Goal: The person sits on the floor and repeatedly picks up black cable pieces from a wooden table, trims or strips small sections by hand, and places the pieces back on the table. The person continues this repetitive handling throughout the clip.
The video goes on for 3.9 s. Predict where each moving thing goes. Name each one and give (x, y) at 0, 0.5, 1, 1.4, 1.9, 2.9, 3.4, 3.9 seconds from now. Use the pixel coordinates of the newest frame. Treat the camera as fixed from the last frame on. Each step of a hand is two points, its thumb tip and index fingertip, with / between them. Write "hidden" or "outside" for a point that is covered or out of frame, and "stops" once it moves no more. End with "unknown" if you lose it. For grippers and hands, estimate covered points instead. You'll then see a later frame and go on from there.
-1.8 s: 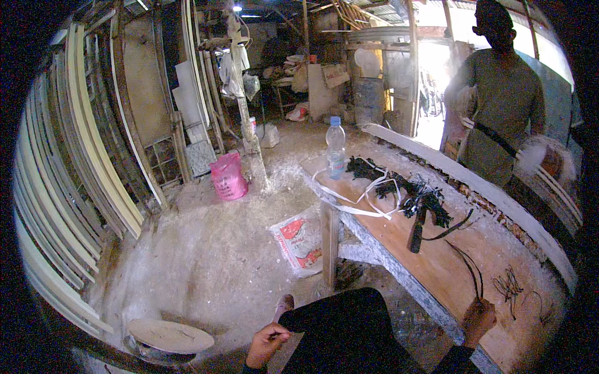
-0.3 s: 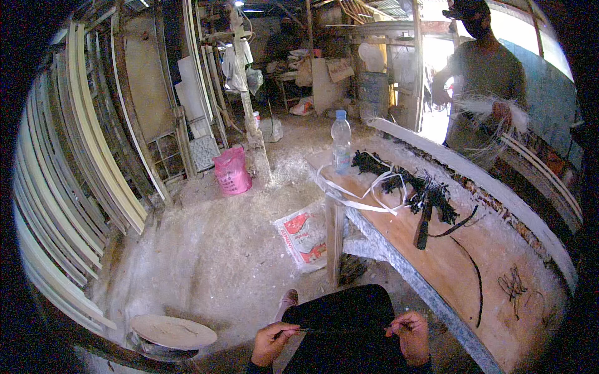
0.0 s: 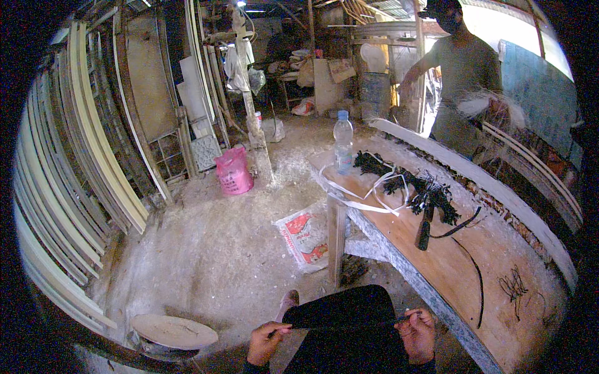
black cable strip: (343, 326) (352, 324) (336, 308) (322, 308) (310, 332) (310, 311) (293, 329) (291, 327)
left hand: (287, 331)/(289, 326) (298, 337)/(299, 331) (334, 337)/(334, 333) (328, 340)/(326, 337) (326, 343)/(326, 341) (318, 340)/(317, 341) (324, 345)/(323, 343) (323, 343)/(322, 343)
right hand: (416, 314)/(411, 313) (429, 314)/(420, 313) (338, 341)/(339, 339) (338, 345)/(340, 339) (332, 344)/(334, 341) (327, 353)/(324, 348) (334, 344)/(337, 342) (331, 345)/(332, 341)

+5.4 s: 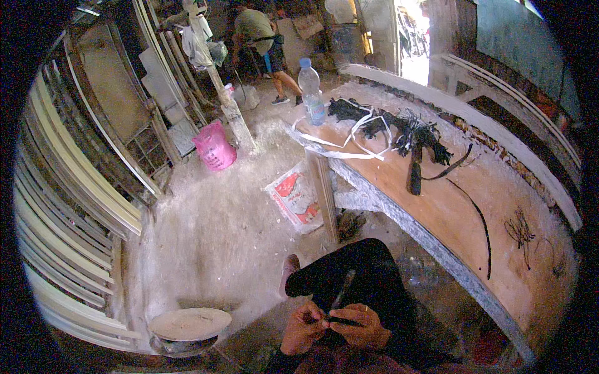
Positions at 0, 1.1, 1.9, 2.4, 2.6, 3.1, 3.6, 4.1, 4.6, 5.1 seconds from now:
black cable strip: (343, 291) (325, 318) (335, 317) (334, 311) (336, 310) (340, 307) (336, 310) stops
left hand: (327, 322)/(317, 318) (325, 322)/(317, 316) (335, 322)/(333, 316) (337, 317)/(315, 300) (338, 319)/(315, 298) (334, 315)/(313, 297) (336, 311)/(325, 298) (334, 310)/(334, 310) (333, 312)/(333, 308) (335, 318)/(336, 314)
right hand: (335, 327)/(332, 325) (331, 324)/(328, 321) (336, 315)/(338, 312) (338, 317)/(337, 311) (339, 314)/(339, 310) (337, 313)/(341, 311) (342, 310)/(342, 314) (340, 312)/(339, 312) (334, 315)/(339, 311) (337, 316)/(337, 316)

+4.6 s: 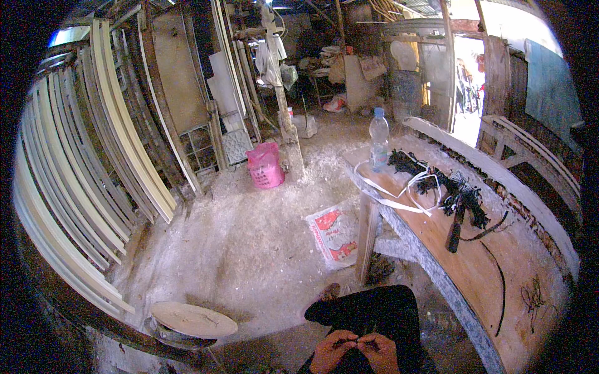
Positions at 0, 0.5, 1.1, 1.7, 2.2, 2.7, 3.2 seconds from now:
black cable strip: (357, 340) (357, 343) (359, 338) (355, 342) (350, 348) stops
left hand: (356, 342)/(357, 339) (356, 347)/(357, 344) (347, 342)/(349, 341) (345, 354)/(346, 350) (347, 363)/(348, 360) outside/(343, 373) (340, 365)/(345, 366)
right hand: (356, 345)/(360, 342) (361, 345)/(361, 345) (353, 348)/(353, 345) (353, 353)/(359, 352) (354, 358)/(353, 352) (350, 372)/(356, 367) (353, 366)/(361, 359)

